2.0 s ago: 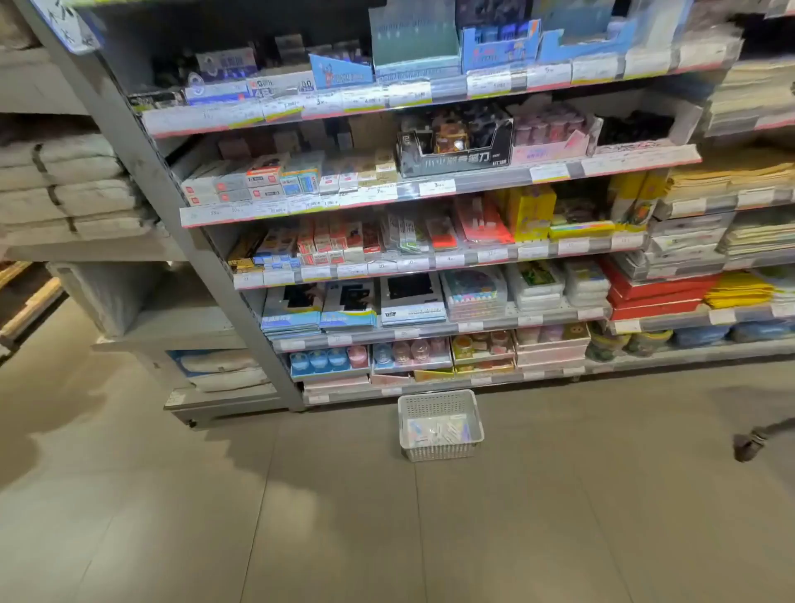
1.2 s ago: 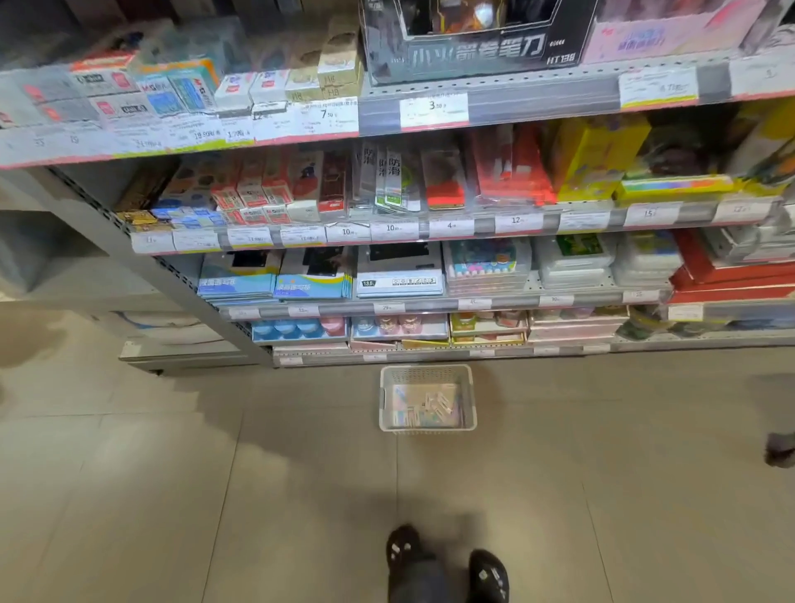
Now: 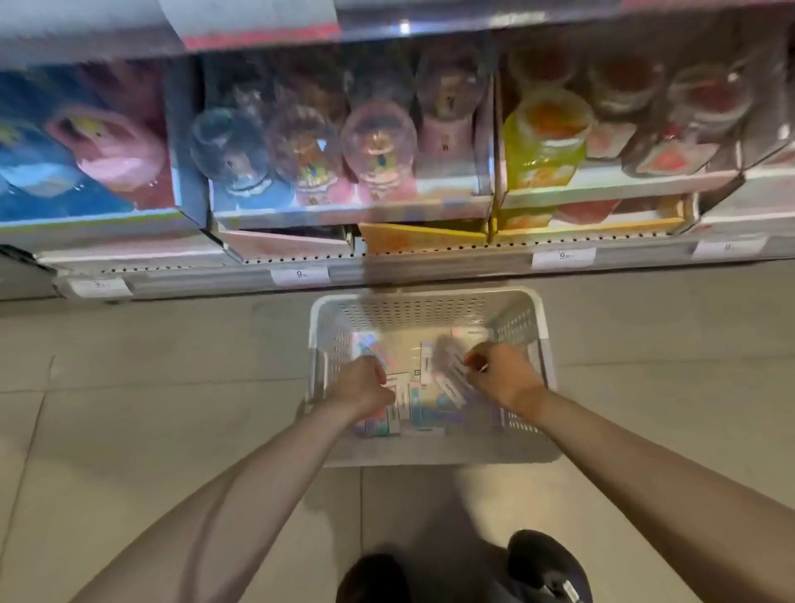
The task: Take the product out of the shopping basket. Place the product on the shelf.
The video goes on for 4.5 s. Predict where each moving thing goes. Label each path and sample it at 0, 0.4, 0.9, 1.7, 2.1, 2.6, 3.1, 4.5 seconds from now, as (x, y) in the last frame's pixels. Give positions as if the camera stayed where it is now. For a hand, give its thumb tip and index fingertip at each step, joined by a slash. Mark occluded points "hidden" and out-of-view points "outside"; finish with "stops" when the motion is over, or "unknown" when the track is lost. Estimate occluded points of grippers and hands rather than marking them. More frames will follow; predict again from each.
left hand: (386, 396)/(387, 386) (418, 403)/(393, 383) (424, 402)/(408, 369) (405, 397)/(408, 374) (406, 388)/(412, 381) (418, 417)/(416, 399) (415, 412)/(409, 401) unknown
right hand: (469, 369)/(462, 362) (437, 379)/(453, 335) (448, 397)/(458, 376) (442, 371)/(452, 357) (446, 375)/(449, 363) (460, 398)/(451, 383) (453, 394)/(452, 383) unknown

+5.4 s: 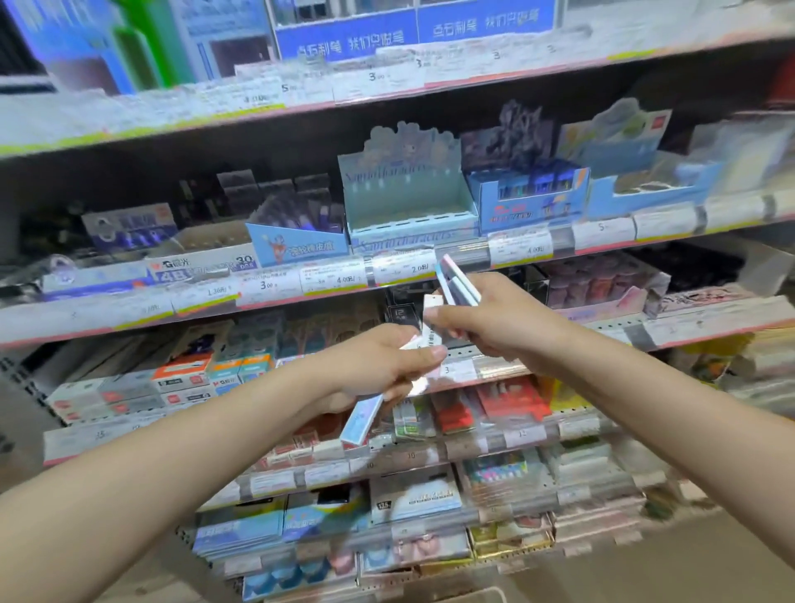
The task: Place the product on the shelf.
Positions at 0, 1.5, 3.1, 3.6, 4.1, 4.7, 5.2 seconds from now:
slim pastel eraser: (432, 317) (404, 188) (345, 183) (347, 188) (345, 186) hidden hidden
slim pastel eraser: (416, 348) (390, 177) hidden hidden hidden (350, 180) (349, 184)
slim pastel eraser: (363, 416) (357, 259) hidden hidden (342, 198) (280, 236) (286, 244)
left hand: (448, 350)/(427, 364) (406, 183)/(394, 207) unknown
right hand: (424, 306)/(443, 322) (396, 193)/(395, 186) (355, 186)/(366, 183) (354, 181)/(352, 165) (359, 179)/(355, 168) (366, 165)/(388, 183) (362, 165)/(386, 185)

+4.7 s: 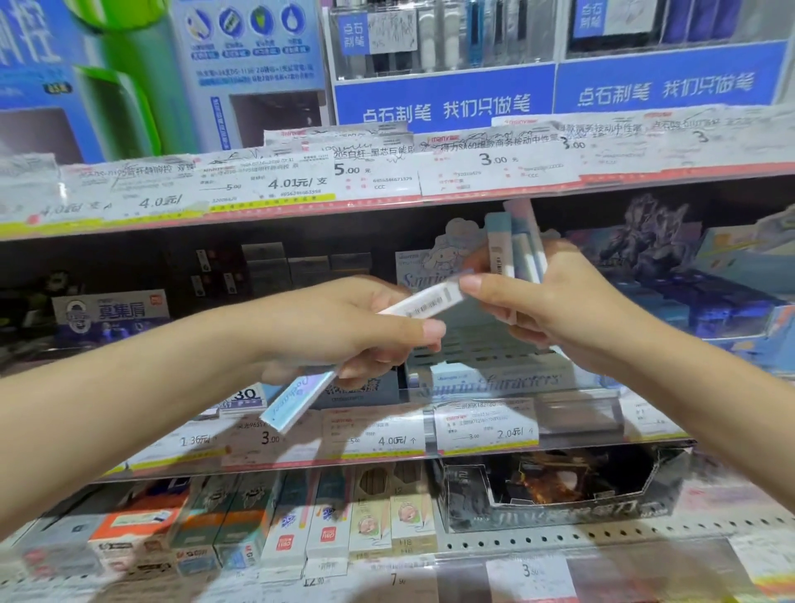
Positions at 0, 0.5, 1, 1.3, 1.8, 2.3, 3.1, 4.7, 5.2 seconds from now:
slim pastel eraser: (422, 303) (422, 312) (436, 294) (429, 304) (418, 313) (418, 321) hidden hidden hidden
slim pastel eraser: hidden hidden hidden hidden hidden hidden (466, 310) (418, 309) (420, 322)
slim pastel eraser: hidden (370, 318) hidden hidden hidden hidden (385, 287) hidden hidden
slim pastel eraser: (298, 398) (307, 409) hidden hidden hidden hidden (347, 386) hidden hidden
left hand: (447, 328)/(436, 359) (429, 323)/(411, 343) (364, 314)/(403, 303) (344, 331)/(423, 313) (351, 329)/(434, 317) (353, 337)/(435, 329) (468, 286)/(443, 301) unknown
right hand: (451, 284)/(477, 307) (451, 289)/(478, 313) (440, 272)/(454, 272) (424, 277)/(453, 283) (406, 298)/(429, 299) (416, 305)/(429, 307) (432, 322)/(456, 331) (412, 295)/(404, 266) (414, 307)/(408, 289)

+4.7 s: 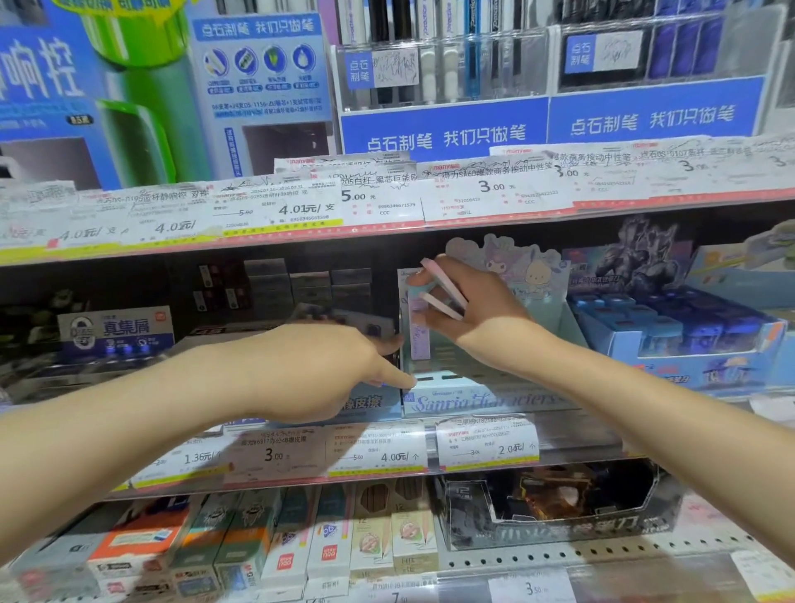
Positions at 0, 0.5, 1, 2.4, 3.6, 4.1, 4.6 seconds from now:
slim pastel eraser: (442, 306) (446, 320) (451, 308) (414, 295) (423, 337) (421, 348) (421, 349)
slim pastel eraser: hidden hidden hidden (493, 267) (447, 283) (438, 308) (454, 300)
slim pastel eraser: hidden hidden (374, 377) (323, 384) hidden hidden hidden
right hand: (414, 312)/(406, 284) (416, 323)/(409, 306) (413, 315)/(411, 303) (440, 296)/(468, 296) (423, 302)/(407, 269) (412, 316)/(411, 315) (417, 320)/(410, 322)

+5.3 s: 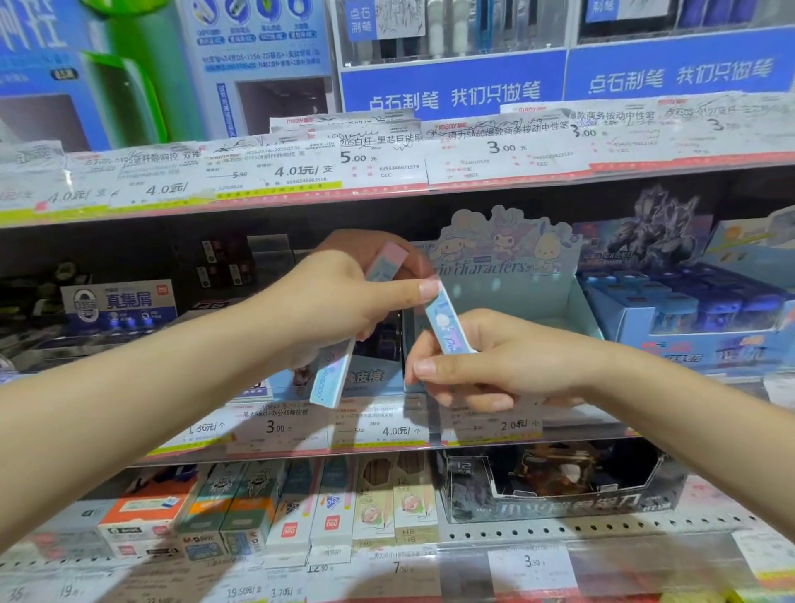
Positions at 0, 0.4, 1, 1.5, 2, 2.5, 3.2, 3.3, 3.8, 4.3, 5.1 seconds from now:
slim pastel eraser: (447, 326) (434, 346) (430, 312) (423, 327) stops
slim pastel eraser: (478, 289) (491, 298) (484, 291) (494, 303) (505, 315) (478, 325) (452, 298) (462, 286) (454, 285) (448, 302) (449, 304)
slim pastel eraser: (380, 274) (376, 285) hidden hidden hidden (412, 307) (390, 302) (381, 290) hidden hidden hidden
slim pastel eraser: (332, 369) (319, 379) (354, 365) (376, 355) (372, 330) (359, 411) (330, 399) (316, 390) hidden hidden hidden
left hand: (457, 294)/(433, 289) (435, 302)/(425, 307) (340, 330)/(436, 325) (343, 336)/(430, 335) (358, 328)/(426, 320) (493, 337)/(448, 339) (449, 315)/(441, 320) (430, 303)/(426, 306) (371, 312)/(449, 295) (364, 316)/(444, 303) (364, 312)/(441, 298)
right hand: (409, 368)/(412, 389) (425, 329)/(415, 286) (430, 295)/(416, 270) (427, 307)/(409, 296) (472, 248)/(434, 267) (461, 261)/(477, 270) (452, 295)/(442, 246) (458, 285)/(450, 237) (450, 279)/(436, 253) (464, 280)/(434, 276) (474, 283)/(441, 286)

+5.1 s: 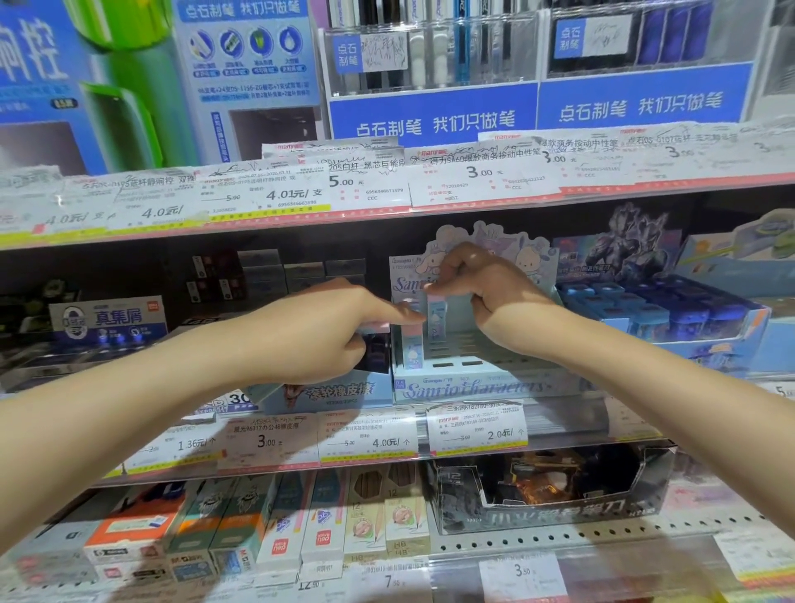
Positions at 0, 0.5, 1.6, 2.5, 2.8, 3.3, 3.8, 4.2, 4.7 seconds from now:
slim pastel eraser: hidden hidden (386, 326) (461, 288) (444, 305) (435, 321) (436, 321) hidden hidden
slim pastel eraser: hidden hidden (305, 415) hidden hidden hidden hidden (340, 373) (406, 346)
left hand: (354, 326)/(428, 311) (353, 325)/(433, 318) (417, 373)/(418, 355) (357, 338)/(428, 305) (352, 337)/(435, 301) (350, 334)/(432, 302) (364, 331)/(430, 298) (377, 269)/(392, 271) (405, 293)/(404, 288)
right hand: (460, 296)/(428, 299) (471, 294)/(422, 292) (418, 303)/(408, 284) (466, 271)/(455, 246) (447, 291)/(437, 272) (455, 298)/(420, 295) (476, 295)/(423, 286) (374, 351)/(399, 347) (404, 365)/(424, 325)

